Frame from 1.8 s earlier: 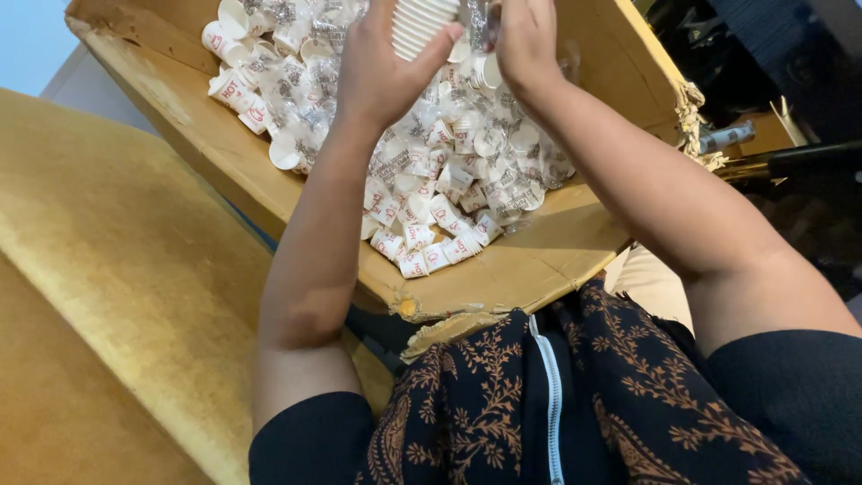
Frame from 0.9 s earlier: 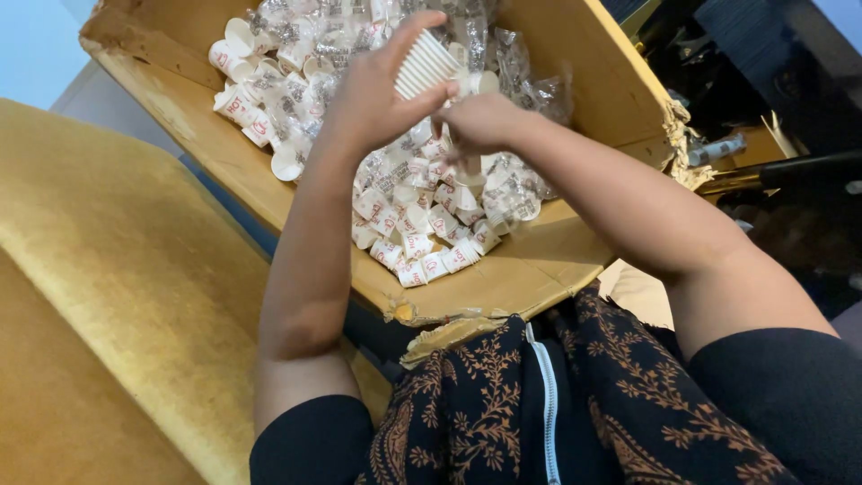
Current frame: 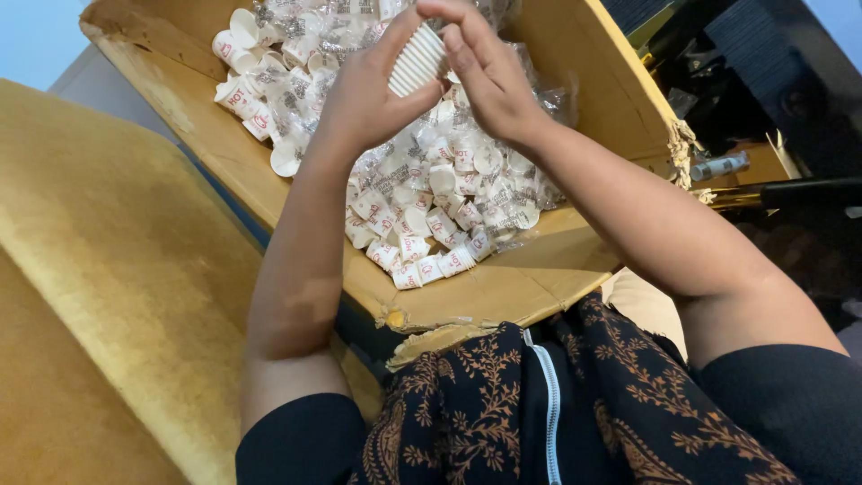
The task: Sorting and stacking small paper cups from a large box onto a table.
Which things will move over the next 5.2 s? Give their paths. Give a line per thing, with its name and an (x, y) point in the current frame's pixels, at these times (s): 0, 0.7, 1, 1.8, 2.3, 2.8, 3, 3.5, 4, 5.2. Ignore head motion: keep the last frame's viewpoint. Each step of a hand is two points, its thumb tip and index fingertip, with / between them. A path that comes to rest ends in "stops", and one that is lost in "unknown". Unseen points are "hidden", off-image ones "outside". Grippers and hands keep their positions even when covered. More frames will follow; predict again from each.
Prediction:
tall stack of white paper cups: (415, 65) (435, 61) (435, 61) (452, 57) (445, 65) (432, 64) (435, 78) (442, 67) (454, 70) (447, 71)
left hand: (449, 86)/outside (463, 74)/outside (455, 87)/(429, 8) (474, 74)/outside (466, 90)/(450, 8) (459, 87)/(437, 7) (459, 100)/(433, 7) (460, 86)/(444, 1) (473, 90)/(457, 6) (464, 104)/(449, 21)
right hand: (458, 35)/(437, 6) (455, 61)/(466, 51) (469, 5)/(456, 3) (478, 163)/(480, 155) (432, 182)/(420, 159) (475, 18)/(474, 19) (452, 3)/outside (459, 111)/(458, 100) (454, 125)/(462, 132) (456, 133)/(451, 134)

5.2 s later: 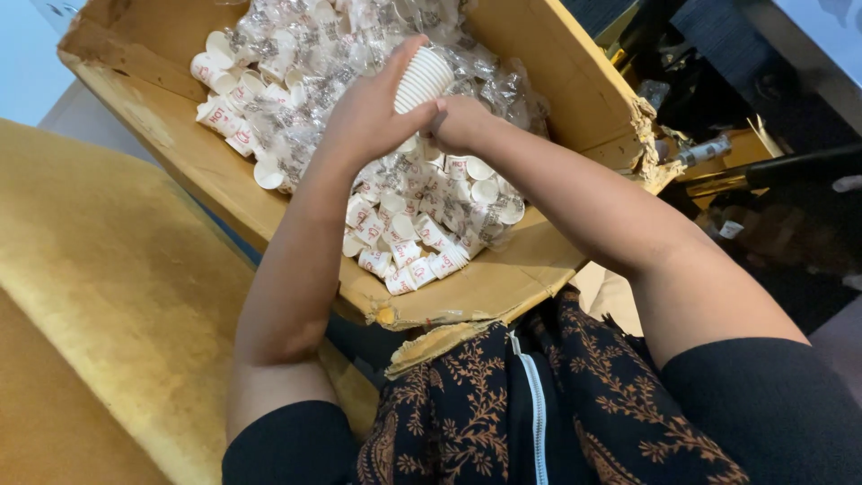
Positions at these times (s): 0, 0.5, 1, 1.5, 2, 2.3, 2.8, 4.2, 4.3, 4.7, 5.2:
tall stack of white paper cups: (420, 84) (422, 92) (414, 74) (401, 59) (419, 62) (404, 65) (410, 50) (430, 61) (428, 62) (428, 64) (408, 66)
left hand: (439, 113)/(420, 36) (443, 116)/(423, 40) (432, 96)/(401, 6) (430, 74)/(395, 20) (439, 84)/(400, 5) (434, 91)/(395, 7) (437, 76)/outside (446, 88)/(416, 10) (446, 88)/(416, 10) (440, 98)/(412, 8) (431, 83)/(405, 33)
right hand: (438, 143)/(434, 143) (428, 148)/(448, 128) (437, 12)/(441, 46) (443, 114)/(447, 120) (445, 95)/(457, 77) (440, 17)/(431, 41) (481, 173)/(486, 172) (453, 249)/(452, 231) (442, 217)/(450, 197) (479, 0)/(467, 45) (414, 224)/(392, 214)

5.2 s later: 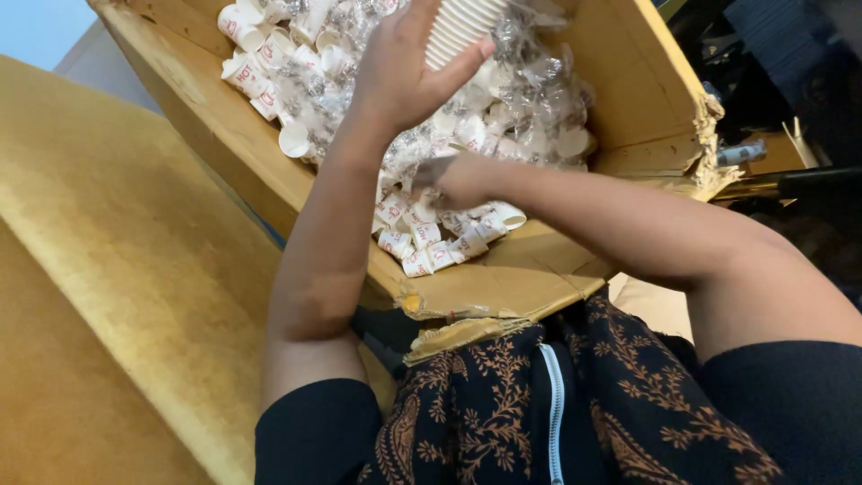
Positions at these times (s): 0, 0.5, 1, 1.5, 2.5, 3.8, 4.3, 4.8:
tall stack of white paper cups: (462, 27) (484, 42) (492, 37) outside (434, 12) outside (440, 15) (459, 39)
small white paper cup: hidden hidden hidden (427, 78) outside hidden hidden hidden
small white paper cup: hidden hidden hidden hidden hidden (449, 124) outside outside
left hand: (486, 49)/outside (504, 63)/(476, 18) (503, 66)/outside outside (456, 54)/outside (444, 11)/outside (452, 51)/outside (461, 89)/outside
right hand: (439, 202)/(416, 190) (483, 230)/(465, 200) (490, 184)/(467, 139) (454, 94)/(437, 60) outside (447, 114)/(446, 102) outside outside

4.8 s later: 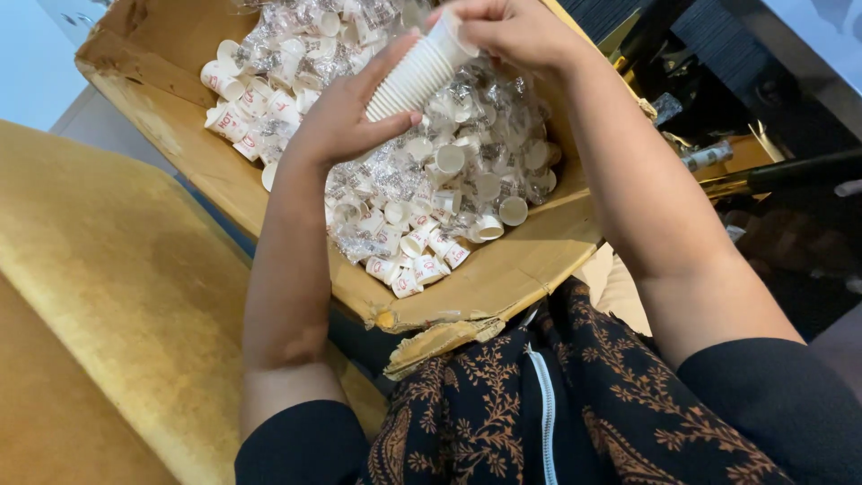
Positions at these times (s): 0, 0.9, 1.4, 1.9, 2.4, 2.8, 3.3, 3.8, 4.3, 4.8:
tall stack of white paper cups: (412, 78) (395, 64) (402, 59) (422, 76) (418, 74) (415, 93) (396, 143) (709, 94) outside outside
left hand: (418, 123)/(414, 31) (406, 100)/(385, 15) (409, 105)/(389, 15) (429, 118)/(416, 27) (425, 117)/(412, 26) (413, 134)/(406, 51) (416, 128)/(410, 75) (720, 44)/(746, 78) outside unknown
right hand: (458, 30)/(433, 23) (451, 66)/(458, 67) (457, 12)/(438, 49) (461, 214)/(444, 197) (454, 196)/(441, 168) (463, 70)/(440, 25) (413, 182)/(387, 84) (682, 131)/(779, 59) outside unknown

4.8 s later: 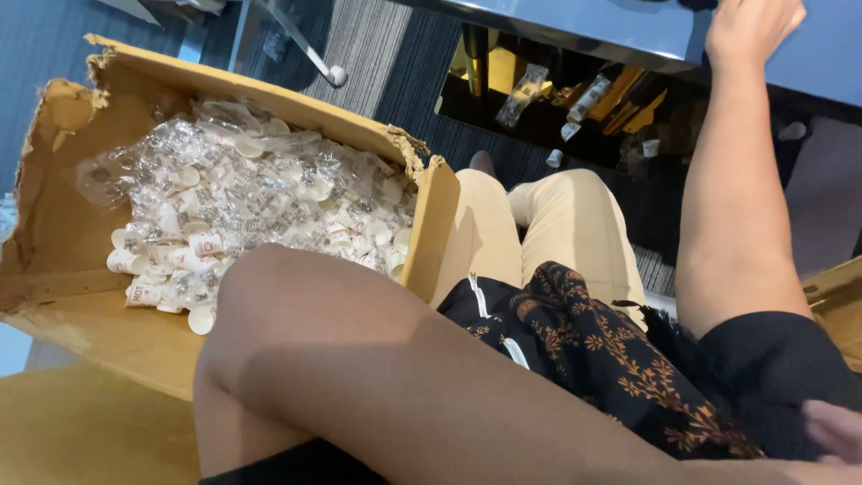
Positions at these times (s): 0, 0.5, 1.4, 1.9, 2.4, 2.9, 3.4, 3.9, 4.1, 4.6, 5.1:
tall stack of white paper cups: outside (713, 15) hidden hidden hidden hidden hidden hidden hidden hidden hidden
short stack of paper cups printed HOT: hidden hidden hidden hidden hidden (207, 238) (221, 242) (226, 242) (221, 242) (189, 243) (213, 242)

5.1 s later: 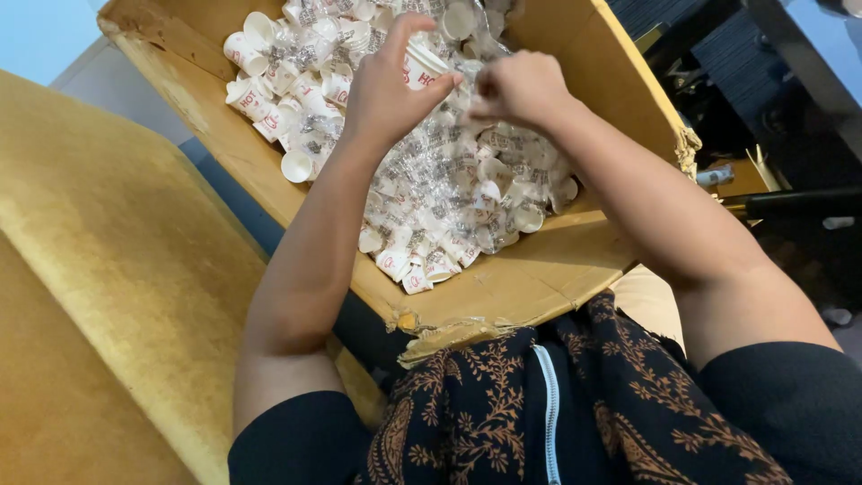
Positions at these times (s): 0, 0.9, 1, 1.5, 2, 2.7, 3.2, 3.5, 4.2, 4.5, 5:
short stack of paper cups printed HOT: (424, 70) (421, 57) (432, 65) (419, 89) (438, 72) (417, 49) (430, 72) (439, 71) (434, 72) (410, 60) (410, 51)
crumpled clear plastic wrapping: (431, 162) (431, 162) (431, 162) (431, 162) (431, 162) (431, 162) (431, 162) (431, 162) (489, 100) (480, 131) (516, 183)
small white paper cup: hidden hidden (471, 175) (440, 43) hidden hidden hidden hidden hidden hidden hidden
small white paper cup: hidden hidden hidden hidden hidden (457, 155) (454, 49) hidden hidden hidden hidden
left hand: (459, 79)/(429, 28) (459, 51)/(433, 18) (468, 62)/(443, 22) (450, 95)/(436, 14) (475, 74)/(446, 47) (461, 42)/(421, 10) (463, 88)/(439, 5) (468, 83)/(459, 31) (480, 71)/(438, 31) (456, 54)/(417, 22) (458, 48)/(416, 11)
right hand: (470, 123)/(489, 100) (495, 214)/(504, 196) (478, 168)/(490, 158) (456, 59)/(446, 47) (467, 77)/(458, 85) (462, 183)/(467, 141) (458, 52)/(447, 52) (475, 68)/(447, 56) (413, 128)/(396, 85) (495, 85)/(480, 49) (546, 190)/(541, 180)

